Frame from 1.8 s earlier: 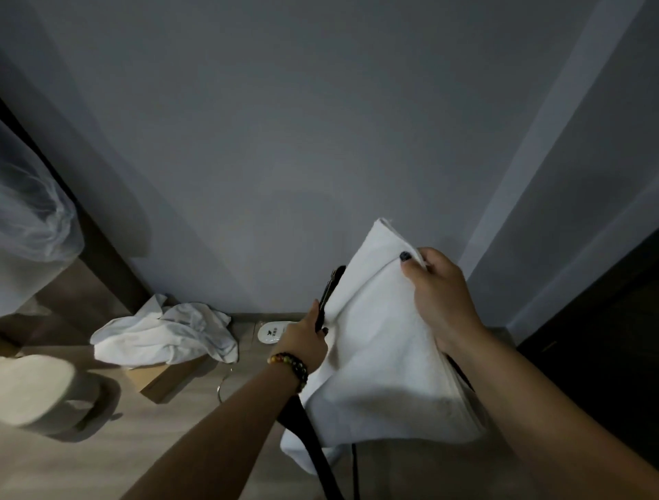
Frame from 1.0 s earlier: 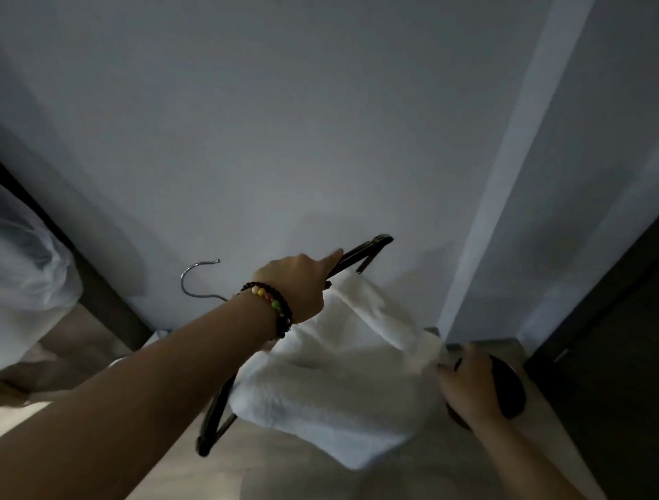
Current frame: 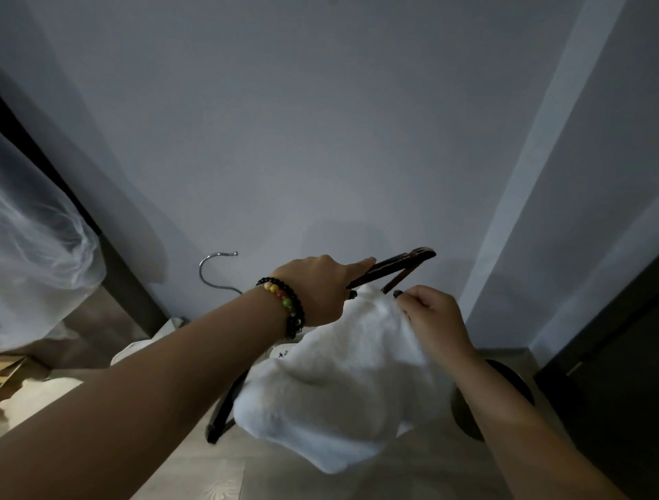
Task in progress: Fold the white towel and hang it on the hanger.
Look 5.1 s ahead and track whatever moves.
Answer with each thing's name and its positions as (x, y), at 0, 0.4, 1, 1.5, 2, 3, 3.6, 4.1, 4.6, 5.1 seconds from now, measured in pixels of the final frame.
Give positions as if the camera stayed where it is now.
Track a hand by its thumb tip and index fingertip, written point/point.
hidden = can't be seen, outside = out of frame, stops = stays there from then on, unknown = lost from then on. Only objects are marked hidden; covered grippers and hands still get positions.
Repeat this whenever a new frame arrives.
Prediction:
white towel: (345, 376) (329, 388) (338, 377) (323, 387) (323, 338) (327, 359) (304, 282) (320, 239) (278, 223) (304, 304)
black wooden hanger: (283, 320) (289, 314) (269, 315) (241, 280) (289, 216) (351, 212) (304, 174) (357, 118) (260, 95) (231, 89)
left hand: (353, 277)/(377, 243) (357, 278)/(385, 245) (343, 301)/(372, 275) (329, 297)/(325, 283) (236, 278)/(246, 294) (256, 308)/(272, 300) (370, 344)/(347, 301) (321, 272)/(313, 275) (358, 245)/(362, 230) (312, 241)/(316, 206)
right hand: (397, 296)/(402, 314) (371, 316)/(374, 326) (426, 310)/(429, 320) (349, 321)/(370, 327) (365, 277)/(404, 290) (391, 267)/(424, 291) (335, 232)/(340, 251) (364, 168)/(359, 188) (315, 152)/(316, 183) (320, 150)/(322, 182)

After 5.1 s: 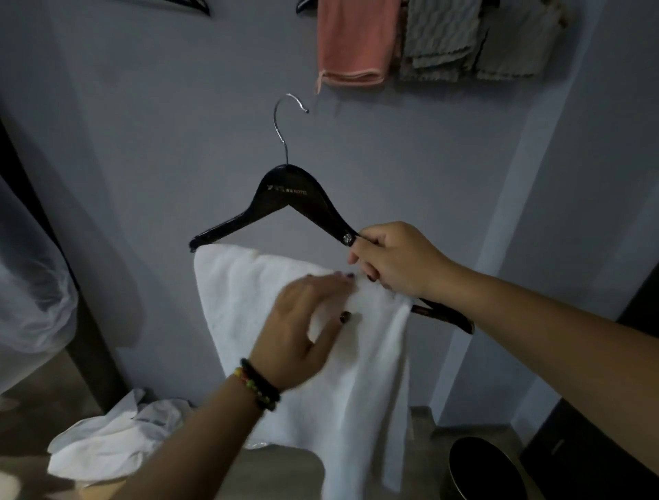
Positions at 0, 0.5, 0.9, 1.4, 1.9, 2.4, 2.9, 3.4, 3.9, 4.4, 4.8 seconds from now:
white towel: (335, 371) (316, 378) (294, 374) (301, 376) (282, 371) (276, 367) (271, 368) (288, 361) (280, 366) (257, 368) (236, 349)
black wooden hanger: (287, 190) (269, 190) (224, 185) (239, 175) (230, 179) (231, 184) (242, 198) (234, 200) (255, 211) (219, 206) (182, 183)
left hand: (341, 312)/(345, 283) (269, 322)/(252, 299) (242, 315)/(224, 304) (235, 327)/(242, 306) (232, 323)/(228, 311) (238, 315)/(223, 306) (250, 319)/(222, 313) (253, 321)/(218, 318) (253, 325)/(228, 315) (219, 321)/(206, 314) (192, 282)/(184, 257)
right hand: (352, 238)/(353, 263) (360, 219)/(355, 259) (391, 281)/(374, 276) (378, 261)/(377, 264) (396, 265)/(384, 259) (390, 268)/(381, 277) (370, 284)/(379, 289) (385, 267)/(387, 264) (379, 289)/(381, 286) (295, 243)/(303, 256) (258, 220)/(272, 238)

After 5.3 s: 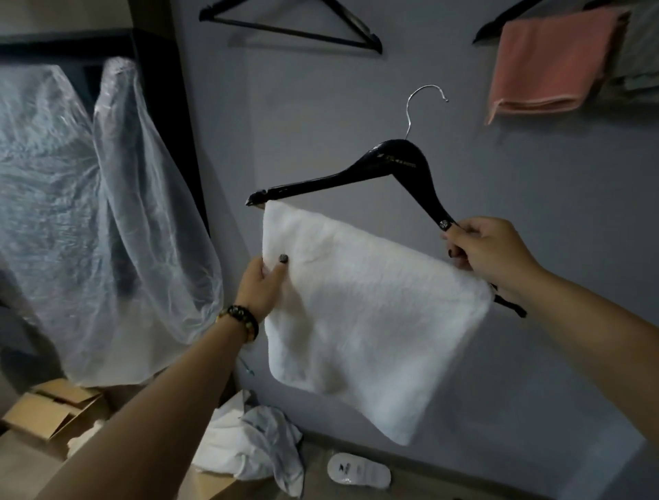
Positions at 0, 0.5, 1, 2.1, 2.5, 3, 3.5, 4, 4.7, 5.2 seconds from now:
white towel: (366, 314) (393, 303) (392, 224) (449, 81) (468, 80) (463, 102) (459, 117) (451, 117) (443, 113) (447, 113)
black wooden hanger: (396, 160) (418, 175) (417, 116) outside outside outside outside stops
left hand: (285, 258)/(282, 264) (331, 220)/(336, 226) (338, 166)/(330, 168) outside outside (421, 0)/(412, 8) (408, 58)/(392, 64) (404, 126)/(398, 126) (371, 146)/(367, 157) (364, 155)/(358, 166)
right hand: (449, 227)/(443, 240) (447, 216)/(449, 229) (445, 149)/(447, 165) outside outside outside (555, 25)/(574, 22) (513, 107)/(523, 102) (500, 160)/(494, 172) (486, 180)/(488, 193)

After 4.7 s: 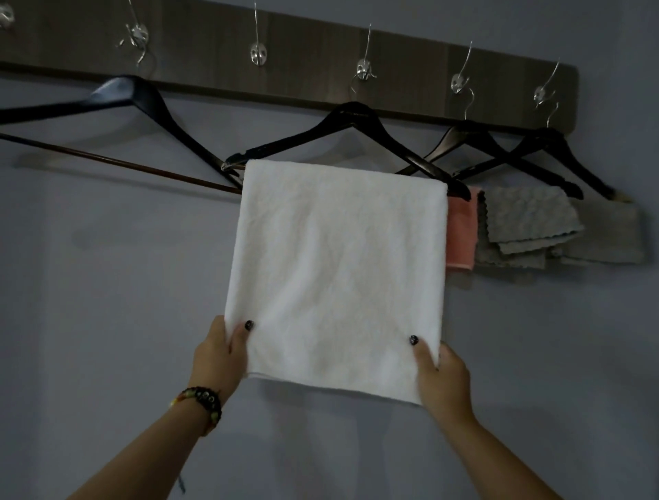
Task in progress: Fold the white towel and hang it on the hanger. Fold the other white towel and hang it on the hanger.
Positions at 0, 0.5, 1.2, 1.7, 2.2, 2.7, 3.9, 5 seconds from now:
left hand: (244, 320)/(238, 333) (235, 331)/(226, 347) (337, 248)/(319, 211) (330, 323)/(310, 280) (306, 392)/(278, 337) outside outside outside
right hand: (416, 338)/(411, 351) (403, 361)/(408, 376) (363, 238)/(377, 206) (346, 323)/(357, 291) (383, 384)/(385, 335) outside/(343, 467) outside outside

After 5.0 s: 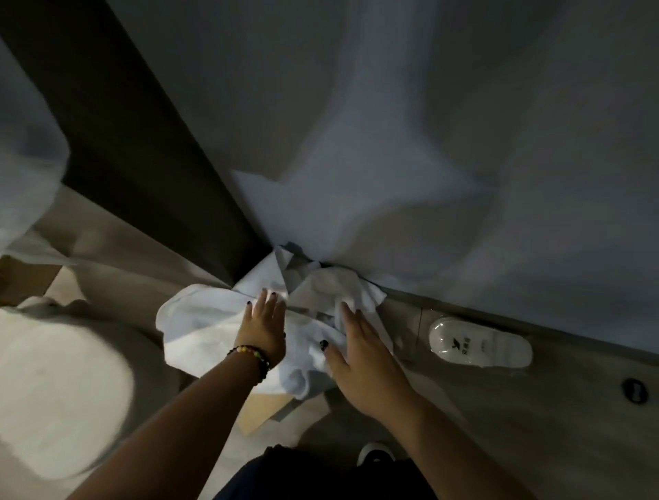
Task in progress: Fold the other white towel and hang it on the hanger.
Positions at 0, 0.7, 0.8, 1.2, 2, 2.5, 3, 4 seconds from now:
white towel: (278, 325) (258, 320) (230, 322) hidden hidden hidden hidden hidden
left hand: (283, 329)/(282, 294) (270, 378)/(278, 385) (239, 383)/(259, 404) unknown
right hand: (322, 339)/(341, 294) (366, 433)/(375, 333) (385, 475)/(386, 317) unknown

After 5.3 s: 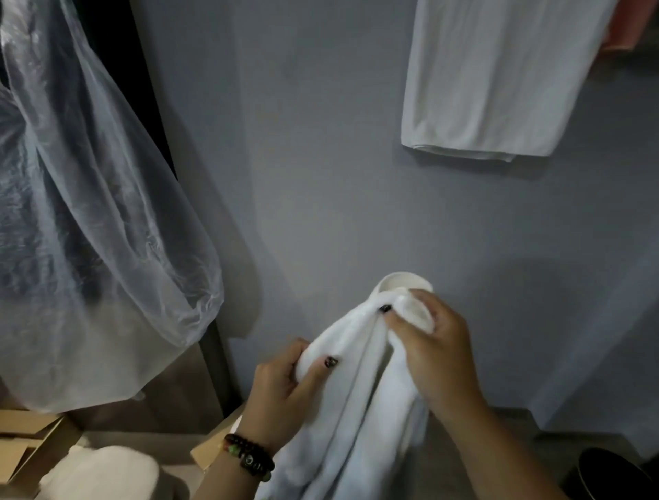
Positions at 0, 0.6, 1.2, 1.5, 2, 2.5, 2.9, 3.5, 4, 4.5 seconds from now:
white towel: (355, 397) (407, 405) (375, 405) (367, 404) (369, 416) (370, 424) (360, 405) (383, 428) (355, 433) (372, 441)
left hand: (331, 358)/(316, 372) (321, 386)/(296, 392) (296, 328)/(313, 347) (347, 335)/(344, 318) (357, 349)/(345, 366) (323, 324)/(322, 345) (313, 321)/(306, 299) (384, 348)/(376, 361) (320, 325)/(318, 337) (368, 355)/(364, 339)
right hand: (381, 309)/(387, 307) (473, 304)/(471, 309) (414, 329)/(415, 321) (379, 332)/(393, 314) (379, 339)/(384, 348) (427, 381)/(423, 381) (430, 340)/(427, 355) (397, 348)/(387, 350) (427, 391)/(421, 400) (384, 333)/(368, 334)

